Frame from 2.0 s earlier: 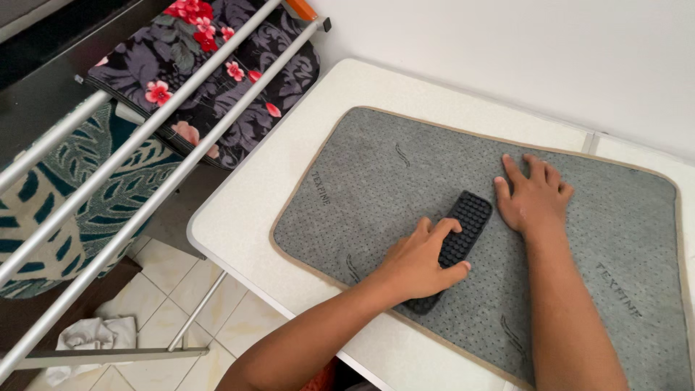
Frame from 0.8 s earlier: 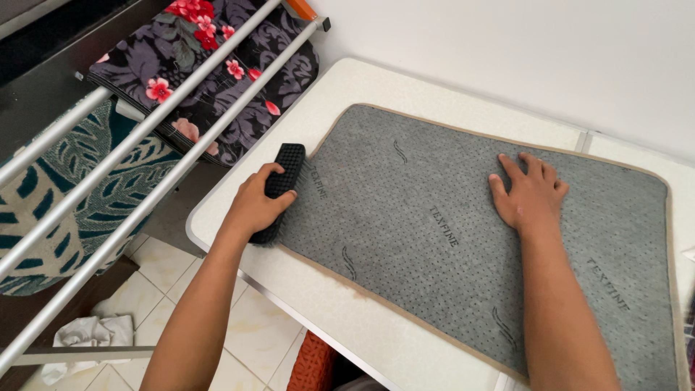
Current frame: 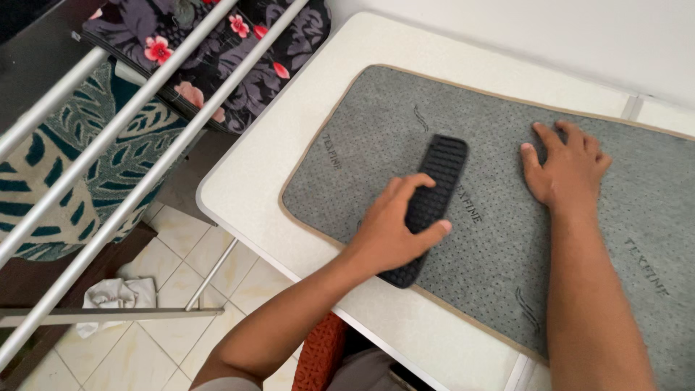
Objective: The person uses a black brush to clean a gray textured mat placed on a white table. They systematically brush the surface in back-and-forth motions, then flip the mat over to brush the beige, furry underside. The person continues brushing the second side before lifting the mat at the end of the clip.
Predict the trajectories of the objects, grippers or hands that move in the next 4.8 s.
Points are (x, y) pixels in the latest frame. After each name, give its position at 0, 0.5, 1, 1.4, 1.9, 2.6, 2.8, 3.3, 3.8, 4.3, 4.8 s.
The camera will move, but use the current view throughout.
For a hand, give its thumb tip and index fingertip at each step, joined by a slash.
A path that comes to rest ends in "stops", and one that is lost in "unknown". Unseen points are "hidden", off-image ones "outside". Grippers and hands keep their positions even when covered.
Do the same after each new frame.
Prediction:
black scrub brush: (425, 211) (360, 192) (298, 160) (264, 132) (436, 232) (398, 222) (360, 205) (293, 172) (273, 148) (450, 220) (405, 206)
left hand: (445, 226)/(427, 181) (375, 218)/(361, 176) (313, 177)/(294, 142) (285, 137)/(262, 107) (443, 254)/(443, 209) (412, 238)/(406, 194) (371, 221)/(367, 182) (306, 183)/(297, 151) (290, 152)/(271, 121) (473, 242)/(460, 192) (428, 219)/(414, 183)
right hand: (525, 150)/(538, 127) (530, 148)/(542, 125) (532, 148)/(545, 126) (532, 149)/(542, 128) (527, 157)/(532, 141) (458, 197)/(482, 163) (459, 197)/(483, 164) (462, 198)/(486, 165) (462, 198)/(485, 163) (518, 182)/(519, 149) (502, 183)/(498, 160)

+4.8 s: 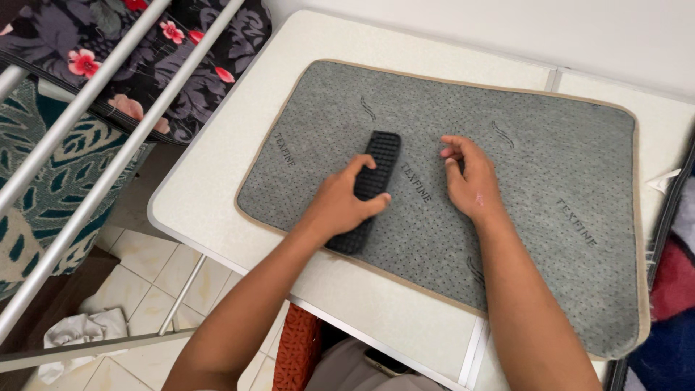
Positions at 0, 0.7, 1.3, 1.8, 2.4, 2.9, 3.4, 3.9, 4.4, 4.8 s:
black scrub brush: (365, 192) (229, 164) (416, 174) (424, 172) (385, 156) (331, 140) (257, 128) (360, 97) (415, 118) (359, 100)
left hand: (387, 201)/(371, 170) (242, 160)/(232, 139) (437, 176)/(418, 140) (447, 183)/(417, 139) (399, 173)/(384, 128) (347, 153)/(326, 111) (274, 126)/(236, 106) (377, 107)/(345, 60) (430, 128)/(422, 96) (373, 105)/(363, 76)
right hand: (452, 160)/(446, 140) (445, 165)/(443, 147) (489, 135)/(467, 134) (487, 136)/(476, 132) (473, 140)/(466, 138) (471, 141)/(464, 139) (465, 142)/(461, 139) (465, 143)/(460, 138) (472, 143)/(468, 135) (470, 143)/(468, 136)

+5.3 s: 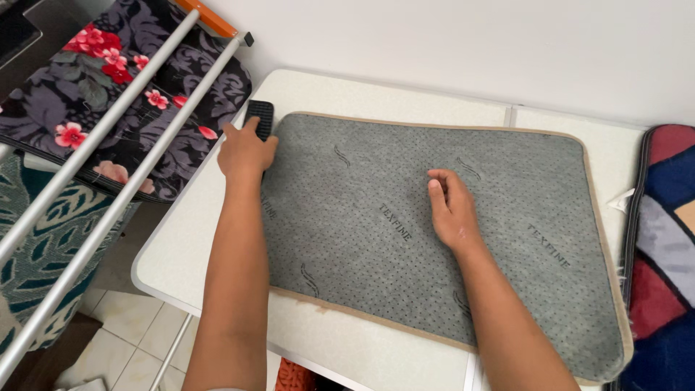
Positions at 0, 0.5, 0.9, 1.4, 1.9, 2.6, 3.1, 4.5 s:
black scrub brush: (254, 142) (352, 137) (432, 169) (357, 162) (260, 154) (308, 129) (395, 159) (347, 158)
left hand: (272, 143)/(253, 122) (368, 135)/(349, 108) (451, 172)/(434, 141) (370, 166)/(359, 136) (277, 148)/(251, 131) (327, 128)/(300, 102) (420, 178)/(392, 144) (352, 184)/(344, 141)
right hand: (433, 182)/(432, 173) (439, 177)/(437, 168) (481, 167)/(489, 152) (479, 168)/(475, 161) (472, 169)/(469, 163) (460, 171)/(461, 164) (456, 174)/(457, 166) (409, 208)/(426, 175)

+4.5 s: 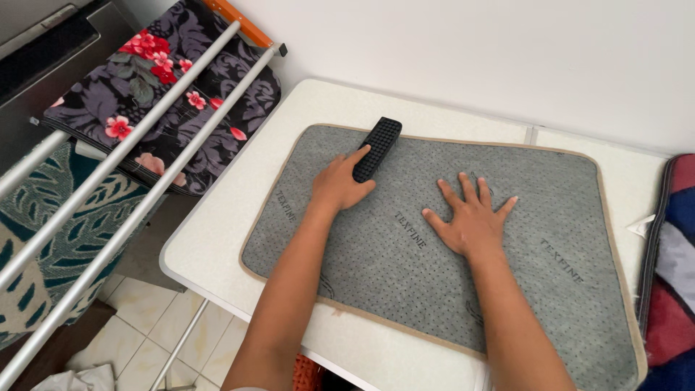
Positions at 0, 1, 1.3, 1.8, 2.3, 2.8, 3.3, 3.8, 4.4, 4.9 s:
black scrub brush: (367, 162) (259, 169) (244, 155) (361, 167) (377, 191) (316, 171) (256, 162) (348, 152) (396, 193) (348, 174)
left hand: (370, 187)/(366, 146) (275, 184)/(251, 156) (266, 177)/(232, 143) (369, 200)/(348, 151) (380, 223)/(377, 176) (324, 198)/(312, 157) (277, 185)/(248, 149) (359, 190)/(335, 145) (405, 226)/(389, 184) (357, 197)/(339, 162)
right hand: (424, 214)/(443, 184) (432, 207)/(449, 182) (432, 208)/(450, 181) (438, 203)/(456, 181) stops

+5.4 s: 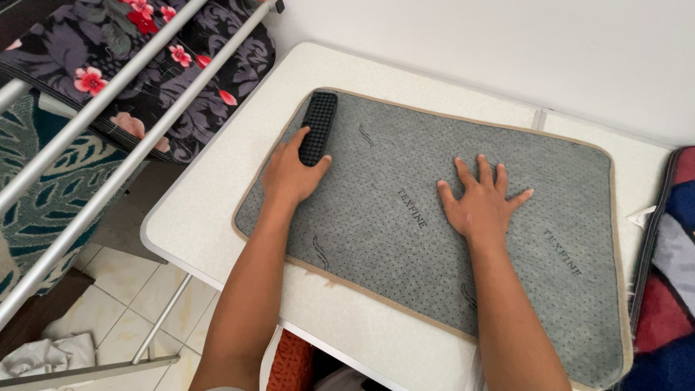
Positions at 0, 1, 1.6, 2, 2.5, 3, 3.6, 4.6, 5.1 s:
black scrub brush: (313, 139) (355, 126) (394, 167) (382, 171) (322, 173) (303, 151) (258, 141) (346, 196) (269, 167)
left hand: (327, 161)/(301, 127) (367, 157)/(338, 121) (398, 194)/(386, 155) (388, 199)/(374, 160) (331, 200)/(313, 163) (313, 175)/(294, 140) (272, 158)/(246, 131) (348, 231)/(340, 186) (278, 200)/(261, 161)
right hand: (441, 187)/(459, 163) (429, 193)/(433, 166) (428, 195)/(432, 169) (436, 189)/(439, 171) (438, 189)/(441, 172) (430, 184)/(449, 161) (437, 180)/(454, 155) stops

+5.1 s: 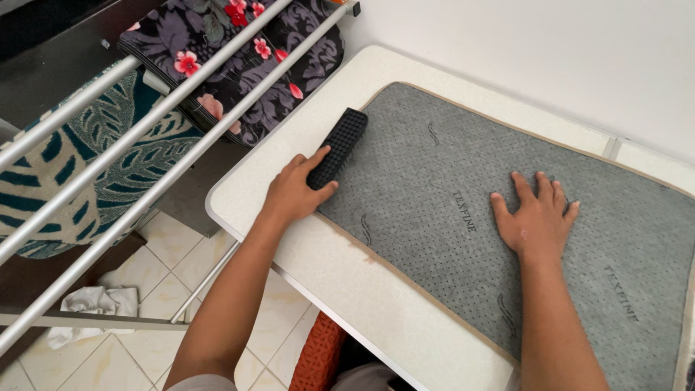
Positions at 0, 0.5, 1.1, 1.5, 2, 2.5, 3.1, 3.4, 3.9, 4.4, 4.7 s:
black scrub brush: (331, 156) (313, 130) (402, 156) (423, 197) (363, 170) (332, 136) (492, 160) (467, 161) (365, 119) (358, 101) (427, 131)
left hand: (334, 189)/(325, 150) (318, 157)/(308, 121) (399, 192)/(392, 145) (418, 232)/(418, 187) (362, 199)/(357, 160) (334, 163)/(324, 125) (489, 192)/(486, 149) (462, 190)/(463, 149) (372, 142)/(356, 112) (370, 127)/(345, 95) (429, 161)/(416, 122)
right hand: (496, 197)/(517, 175) (495, 198)/(518, 175) (495, 198)/(518, 175) (494, 201)/(515, 177) (494, 202)/(514, 180) (494, 203)/(515, 179) (494, 203)/(516, 179) (495, 203)/(517, 178) (494, 207)/(513, 182) (469, 212)/(489, 176) (434, 242)/(442, 203)

